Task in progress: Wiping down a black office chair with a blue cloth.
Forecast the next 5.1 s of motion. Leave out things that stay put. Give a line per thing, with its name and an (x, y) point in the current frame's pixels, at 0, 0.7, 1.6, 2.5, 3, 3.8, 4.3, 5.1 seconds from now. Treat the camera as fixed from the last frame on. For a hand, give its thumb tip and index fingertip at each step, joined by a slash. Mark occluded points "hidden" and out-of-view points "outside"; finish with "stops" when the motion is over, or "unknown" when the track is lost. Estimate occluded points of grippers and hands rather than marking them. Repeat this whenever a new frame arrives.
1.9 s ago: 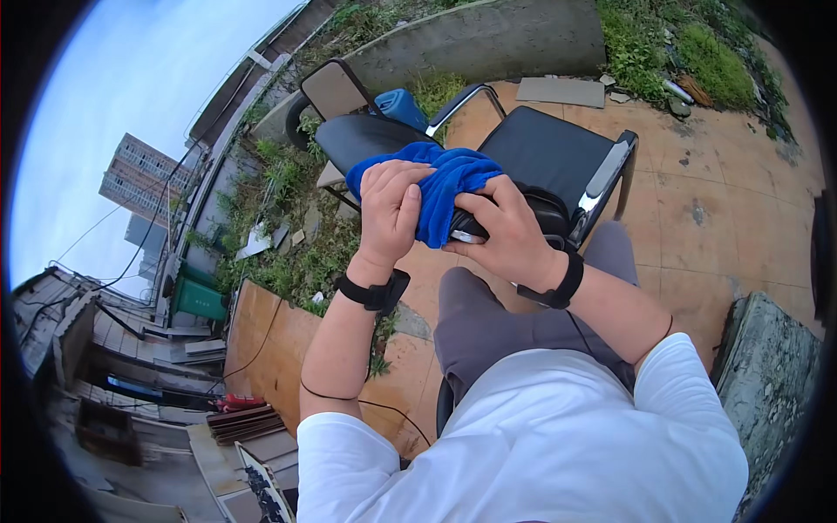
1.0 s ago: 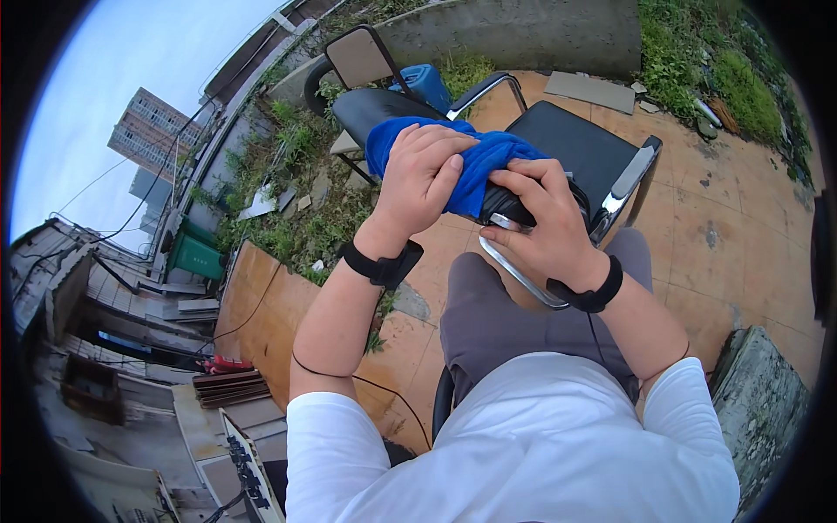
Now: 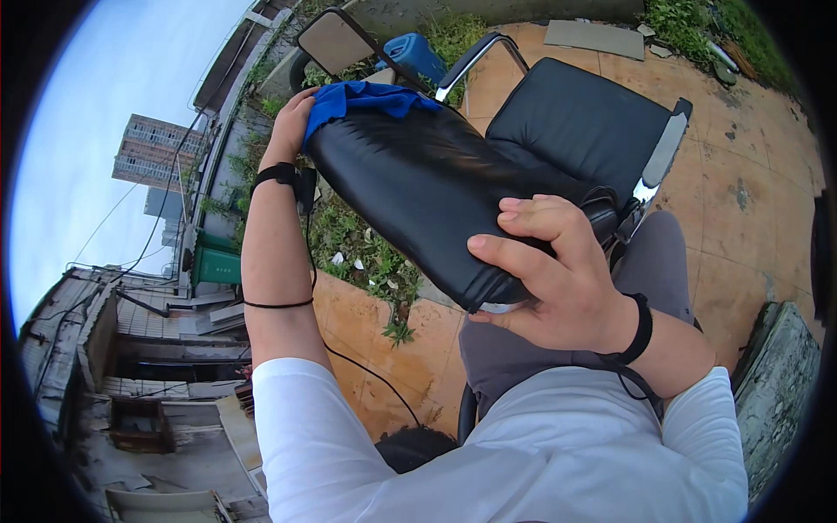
blue cloth: (353, 102) (392, 152) (366, 110) (455, 162) (364, 105) (382, 120) (498, 214) (502, 217)
left hand: (312, 97)/(320, 90) (384, 164)/(394, 144) (327, 101)/(334, 94) (414, 164)/(428, 153) (322, 95)/(330, 88) (371, 118)/(374, 118) (429, 163)/(459, 173) (520, 277)/(520, 223)
right hand: (478, 309)/(478, 248) (491, 300)/(488, 247) (487, 298)/(490, 244) (483, 304)/(478, 266) (486, 309)/(477, 256) (489, 304)/(493, 251) (494, 294)/(500, 232) (535, 321)/(573, 218)

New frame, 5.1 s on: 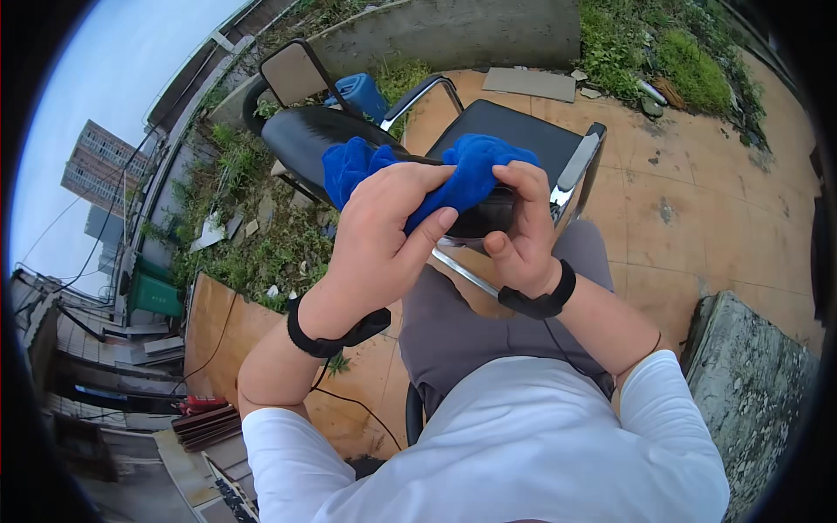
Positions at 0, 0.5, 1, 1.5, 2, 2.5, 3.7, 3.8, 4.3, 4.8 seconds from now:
blue cloth: (438, 173) (423, 158) (418, 197) (534, 186) (503, 251) (499, 265) (413, 142) stops
left hand: (453, 215)/(451, 175) (362, 132)/(365, 109) (377, 124)/(375, 119) (367, 119)/(374, 115) (367, 116)/(371, 111) (365, 123)/(370, 119) (445, 244)/(428, 228) (440, 242)/(425, 229) (429, 236)/(420, 237) (414, 233)/(407, 238)
right hand: (468, 256)/(488, 175) (463, 139)/(477, 112) (443, 236)/(449, 210) (565, 172)/(579, 146) (514, 235)/(502, 225) (514, 225)/(492, 193) (409, 154)/(411, 145) stops

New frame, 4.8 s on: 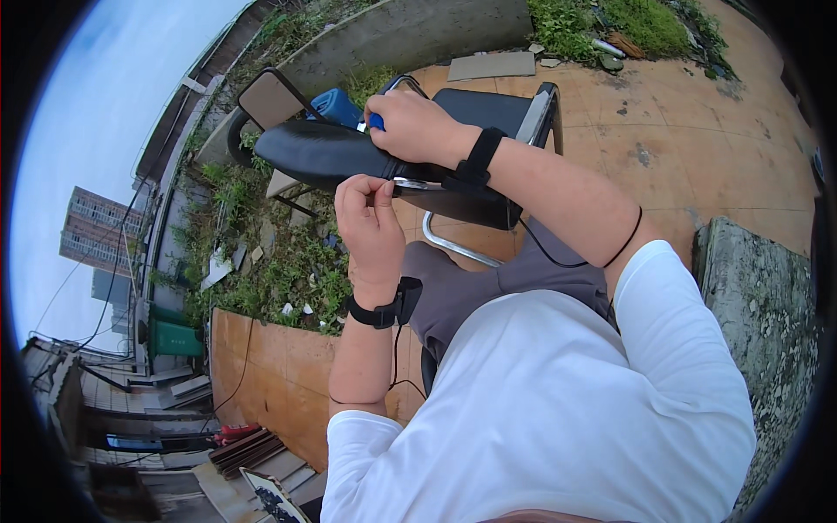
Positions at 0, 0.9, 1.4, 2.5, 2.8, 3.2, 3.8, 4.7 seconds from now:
blue cloth: (375, 122) (376, 121) (377, 123) (465, 187) (471, 195) (466, 207) (469, 223) (421, 198)
left hand: (385, 183)/(380, 188) (384, 198)/(382, 198) (381, 199)/(383, 199) (424, 221)/(425, 208) (435, 222)/(430, 204) (451, 221)/(440, 197) (443, 224)/(438, 195) (384, 182)/(372, 172)
right hand: (375, 129)/(375, 124) (374, 130)/(375, 123) (374, 131)/(373, 122) (451, 152)/(453, 132) (459, 164)/(463, 144) (459, 184)/(457, 163) (454, 178)/(452, 171) (421, 177)/(431, 163)

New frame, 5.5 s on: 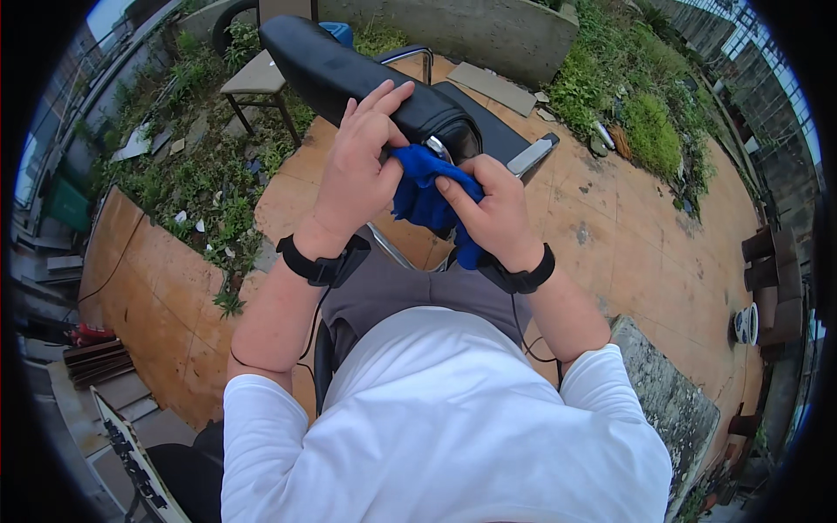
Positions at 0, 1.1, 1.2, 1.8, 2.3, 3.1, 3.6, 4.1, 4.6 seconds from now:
blue cloth: (429, 191) (423, 195) (423, 195) (420, 194) (422, 201) (427, 199) (422, 203) (428, 200) (428, 156)
left hand: (397, 146)/(396, 138) (383, 138)/(407, 103) (384, 137)/(408, 102) (386, 139)/(411, 111) (395, 145)/(412, 118) (394, 150)/(418, 113) (385, 156)/(414, 112) (396, 151)/(411, 124) (409, 115)/(409, 102)
right hand: (443, 180)/(458, 176) (439, 189)/(453, 177) (439, 188)/(454, 176) (440, 180)/(453, 170) (447, 189)/(458, 181) (441, 187)/(453, 172) (438, 196)/(449, 183) (444, 188)/(455, 177) (441, 129)/(450, 116)

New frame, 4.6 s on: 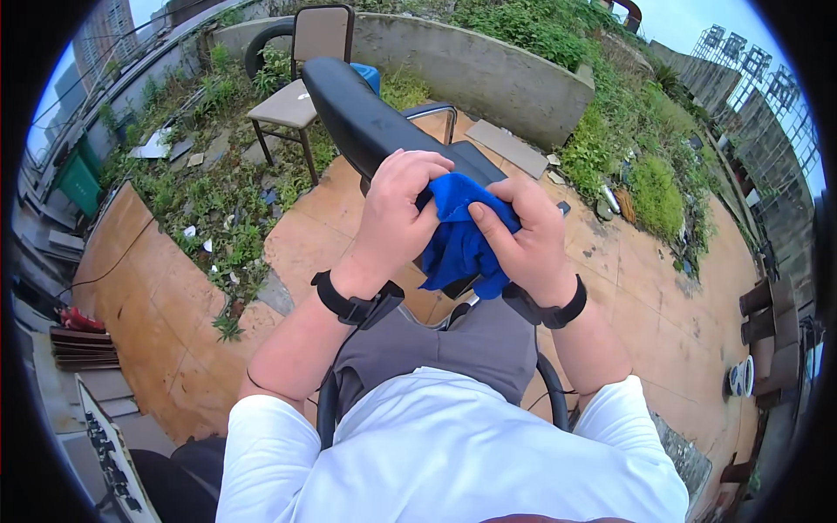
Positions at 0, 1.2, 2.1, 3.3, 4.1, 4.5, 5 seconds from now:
blue cloth: (460, 233) (458, 220) (468, 244) (471, 271) (462, 255) (490, 250) (454, 255)
left hand: (446, 192)/(447, 179) (448, 154)/(454, 145) (442, 107)/(449, 89) (442, 107)/(437, 103) (432, 105)/(431, 106) (433, 108)/(431, 109) (440, 104)/(435, 99)
right hand: (475, 210)/(484, 198) (470, 186)/(487, 156) (510, 183)/(499, 175) (486, 252)/(479, 233) (472, 261)/(459, 252) (499, 226)/(506, 202) (474, 247)/(467, 240)

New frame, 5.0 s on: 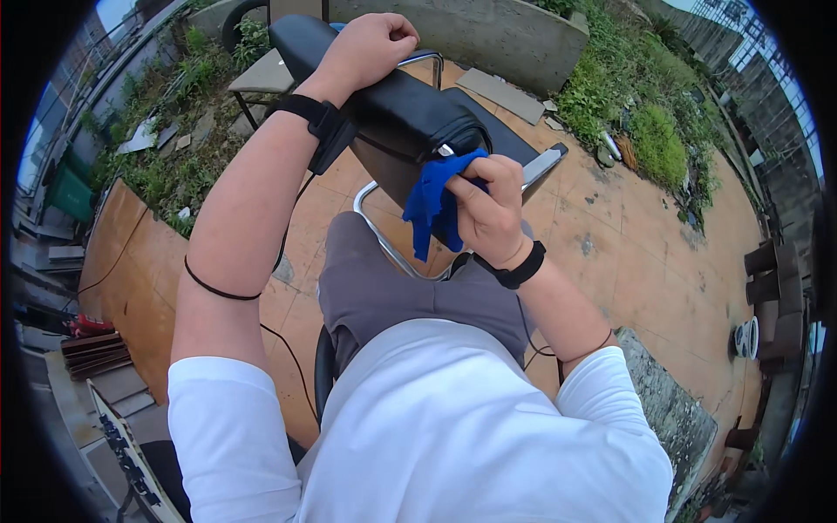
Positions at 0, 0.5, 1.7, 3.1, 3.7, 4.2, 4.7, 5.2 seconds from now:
blue cloth: (437, 196) (450, 218) (471, 225) (455, 234) (509, 192) (483, 220) (482, 227) (463, 237)
left hand: (412, 40)/(408, 37) (414, 37)/(410, 34) (400, 39)/(400, 40) (378, 37)/(379, 40) (385, 35)/(387, 35) (408, 40)/(399, 36) (408, 40)/(399, 40) (400, 38)/(397, 37)
right hand: (460, 186)/(450, 178) (483, 157)/(480, 134) (481, 213)/(483, 209) (459, 209)/(462, 204) (538, 147)/(543, 143) (493, 203)/(490, 188) (481, 229)/(481, 218) (478, 230)/(468, 221)

